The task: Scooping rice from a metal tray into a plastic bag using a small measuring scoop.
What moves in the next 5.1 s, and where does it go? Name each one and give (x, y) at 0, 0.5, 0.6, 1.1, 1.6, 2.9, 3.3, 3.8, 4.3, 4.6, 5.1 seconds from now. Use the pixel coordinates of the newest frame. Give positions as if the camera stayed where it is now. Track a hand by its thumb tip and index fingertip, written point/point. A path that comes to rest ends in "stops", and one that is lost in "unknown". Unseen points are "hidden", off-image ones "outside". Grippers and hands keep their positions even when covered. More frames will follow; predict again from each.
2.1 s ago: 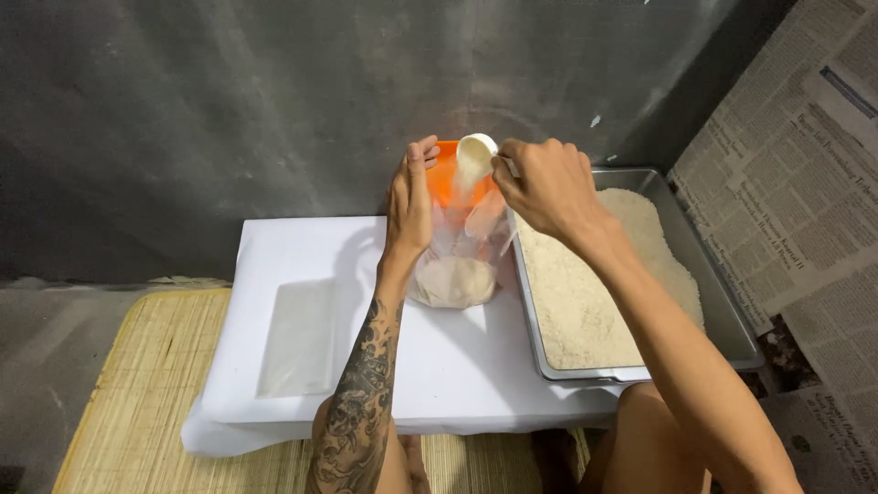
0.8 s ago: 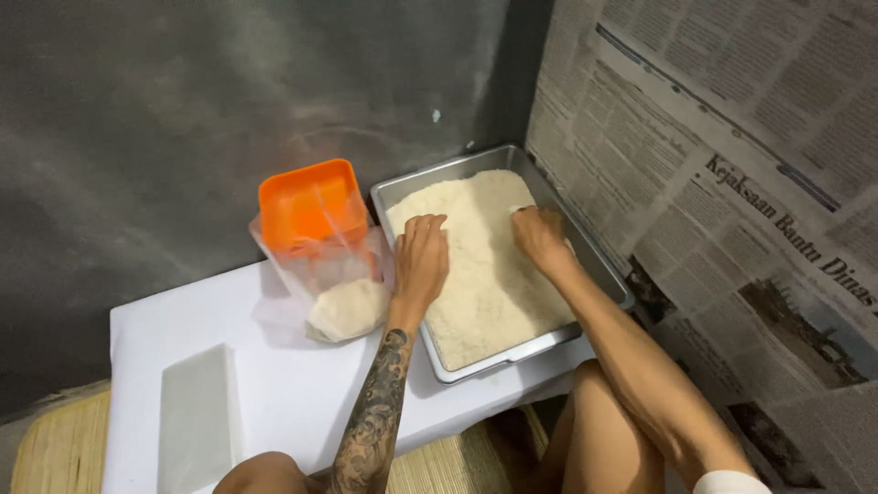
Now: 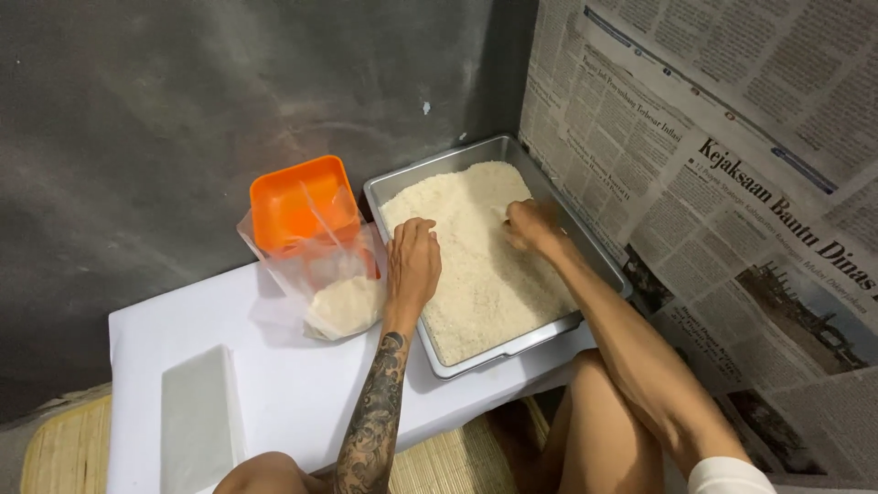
small white measuring scoop: (503, 217) (493, 197) (491, 198) (459, 199) (306, 167) (454, 171) (512, 205) (490, 218) (511, 209) (489, 219) (482, 209)
left hand: (433, 233)/(436, 226) (431, 232)/(435, 225) (433, 231)/(435, 224) (313, 172)/(322, 140) (234, 223)/(182, 183) (365, 266)/(372, 225) (446, 227)/(444, 212) (433, 224)/(429, 216) stops
right hand: (525, 232)/(525, 229) (508, 203)/(505, 211) (507, 204)/(503, 213) (480, 203)/(481, 214) (340, 172)/(340, 190) (474, 182)/(474, 184) (525, 222)/(523, 223) (513, 224)/(514, 224) (520, 217)/(524, 220) (510, 222)/(513, 233) (499, 212)/(498, 222)

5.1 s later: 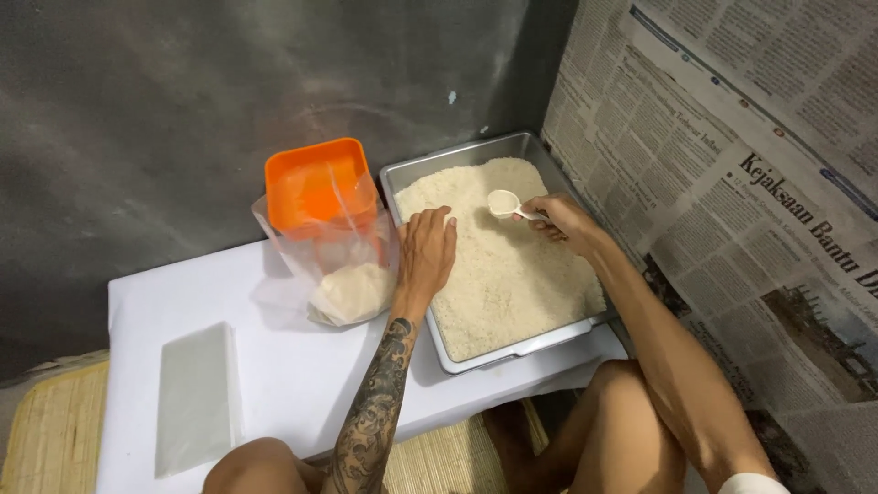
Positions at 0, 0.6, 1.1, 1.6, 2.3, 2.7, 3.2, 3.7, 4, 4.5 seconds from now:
small white measuring scoop: (505, 204) (458, 173) (322, 156) (297, 179) (382, 147) (482, 161) (495, 179) (492, 188) stops
left hand: (454, 219)/(452, 209) (336, 205)/(358, 162) (205, 197)/(222, 159) (221, 201)/(240, 164) (224, 223)/(227, 228) (354, 403)/(351, 398) (381, 425)/(377, 424) (364, 394)/(366, 401) (348, 399)/(345, 403) (347, 398)/(348, 394)
right hand: (523, 209)/(520, 219) (482, 180)/(489, 199) (362, 160)/(351, 171) (329, 193)/(338, 189) (414, 164)/(403, 173) (497, 175)/(491, 182) (513, 192)/(506, 195) (511, 199)/(505, 202) stops

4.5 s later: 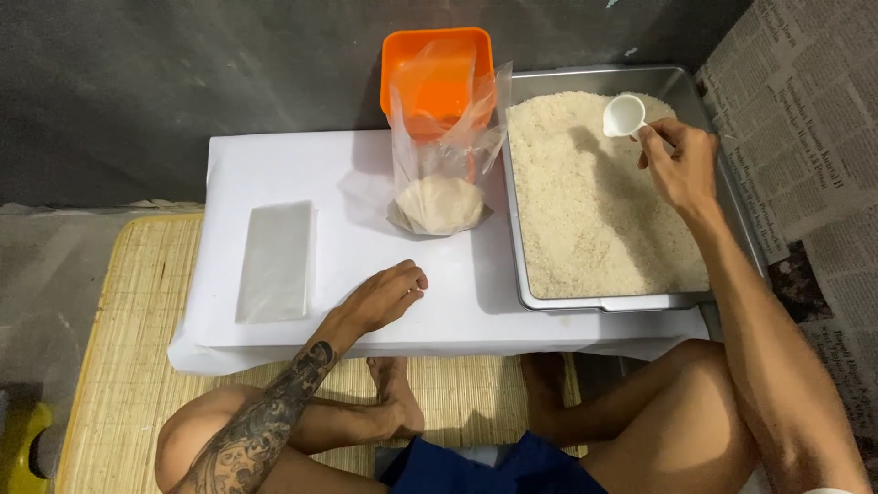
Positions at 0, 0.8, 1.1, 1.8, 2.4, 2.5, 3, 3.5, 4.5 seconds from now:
small white measuring scoop: (626, 117) (620, 123) (622, 117) (638, 115) (673, 147) (635, 161) (635, 156) (644, 128) (434, 44)
left hand: (416, 294)/(418, 291) (418, 284)/(411, 288) (456, 259)/(443, 254) (501, 31)/(486, 29) (570, 138)/(576, 119) (572, 139)/(577, 121) (570, 143)/(574, 127) (601, 137)/(606, 109) (379, 68)/(376, 65)
right hand: (644, 133)/(638, 135) (640, 129)/(632, 141) (644, 130)/(636, 140) (652, 144)/(653, 136) (675, 168)/(675, 185) (656, 176)/(653, 188) (648, 167)/(645, 180) (666, 142)/(665, 156) (466, 75)/(471, 76)

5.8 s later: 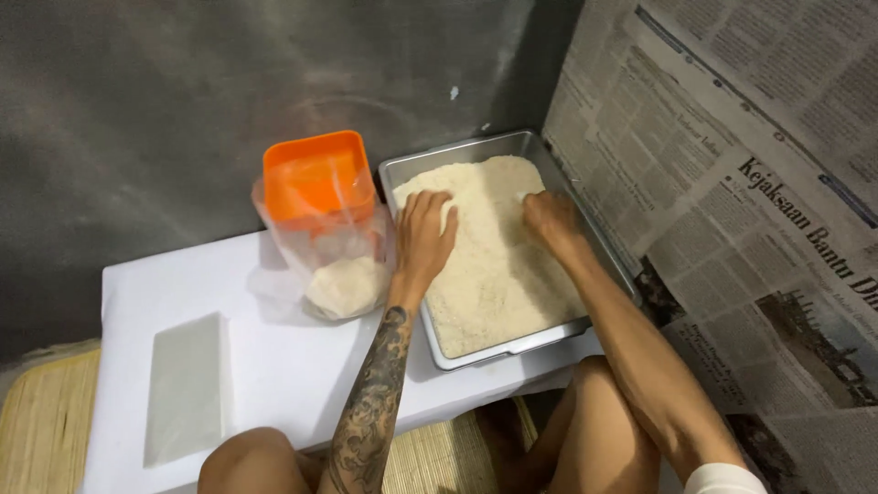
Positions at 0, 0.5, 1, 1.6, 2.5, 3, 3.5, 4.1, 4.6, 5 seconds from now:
small white measuring scoop: (523, 199) (513, 197) (513, 203) (520, 207) (397, 140) (287, 165) (263, 167) (510, 173) (507, 195) (520, 191)
left hand: (454, 211)/(452, 198) (446, 218)/(446, 211) (446, 219)/(445, 209) (448, 220)/(446, 211) (208, 178)/(221, 143) (205, 186)/(240, 149) (191, 188)/(235, 147) (478, 199)/(471, 182) (463, 204)/(450, 196) (462, 206)/(449, 198)
right hand: (536, 209)/(536, 212) (531, 202)/(531, 207) (533, 205)/(532, 215) (536, 209)/(538, 214) (429, 153)/(419, 164) (326, 183)/(331, 175) (320, 177)/(313, 178) (527, 190)/(528, 191) (525, 208)/(523, 210) (532, 207)/(532, 210)

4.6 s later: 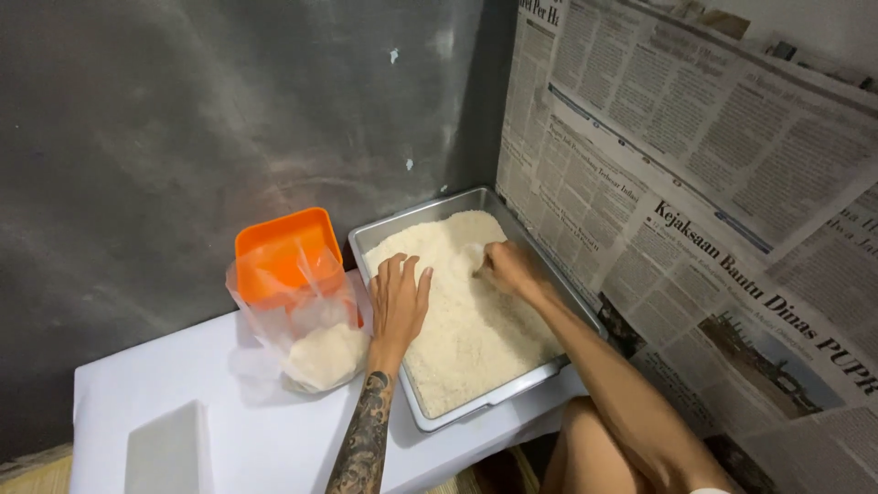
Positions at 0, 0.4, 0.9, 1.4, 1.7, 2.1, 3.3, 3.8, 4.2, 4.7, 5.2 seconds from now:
small white measuring scoop: (475, 255) (486, 250) (478, 258) (480, 264) (477, 260) (430, 234) (258, 265) (348, 213) (491, 255) (478, 272) (467, 279)
left hand: (432, 270)/(419, 263) (431, 271)/(419, 265) (430, 270)/(419, 266) (429, 269)/(417, 263) (428, 266)/(416, 252) (413, 243)/(408, 202) (172, 286)/(215, 247) (197, 357)/(246, 291) (430, 271)/(421, 258) (421, 278)/(411, 273) (416, 278)/(408, 275)
right hand: (492, 267)/(491, 269) (499, 265)/(499, 267) (496, 261)/(497, 270) (495, 265)/(495, 276) (492, 261)/(493, 268) (453, 239)/(455, 254) (296, 276)/(297, 266) (384, 231)/(376, 224) (503, 263)/(500, 260) (494, 281)/(492, 279) (486, 276)/(489, 285)

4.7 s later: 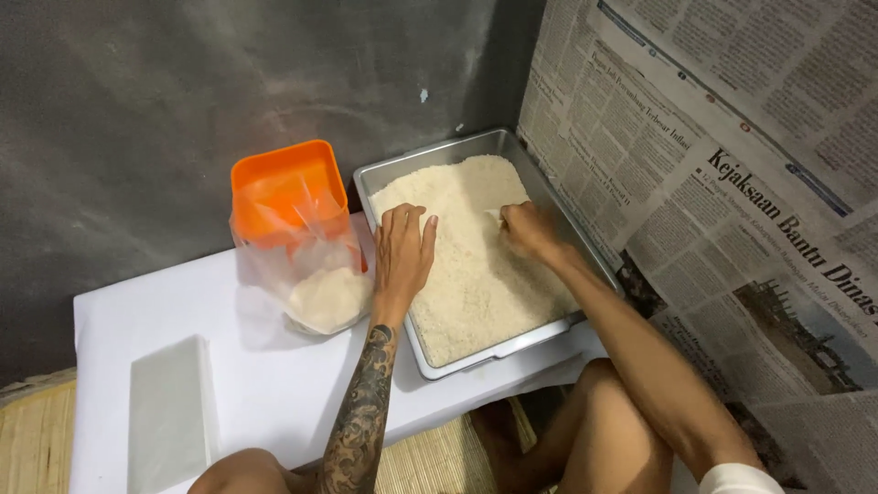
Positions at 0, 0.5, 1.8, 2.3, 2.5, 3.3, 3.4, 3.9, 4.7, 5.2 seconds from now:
small white measuring scoop: (495, 215) (483, 223) (389, 154) (265, 202) (278, 197) (302, 157) (382, 135) (519, 197) (502, 223) (489, 208)
left hand: (437, 218)/(426, 213) (432, 217)/(423, 215) (225, 168)/(190, 146) (216, 225)/(201, 203) (208, 226)/(195, 202) (177, 204)/(168, 193) (169, 184)/(162, 173) (438, 221)/(436, 212) (422, 227)/(425, 224) (420, 226)/(423, 225)
right hand: (512, 226)/(510, 224) (504, 220)/(506, 229) (426, 168)/(414, 181) (306, 207)/(309, 214) (319, 215)/(317, 205) (358, 191)/(344, 179) (422, 162)/(415, 152) (527, 213)/(527, 219) (510, 228)/(512, 235) (506, 209)/(508, 217)

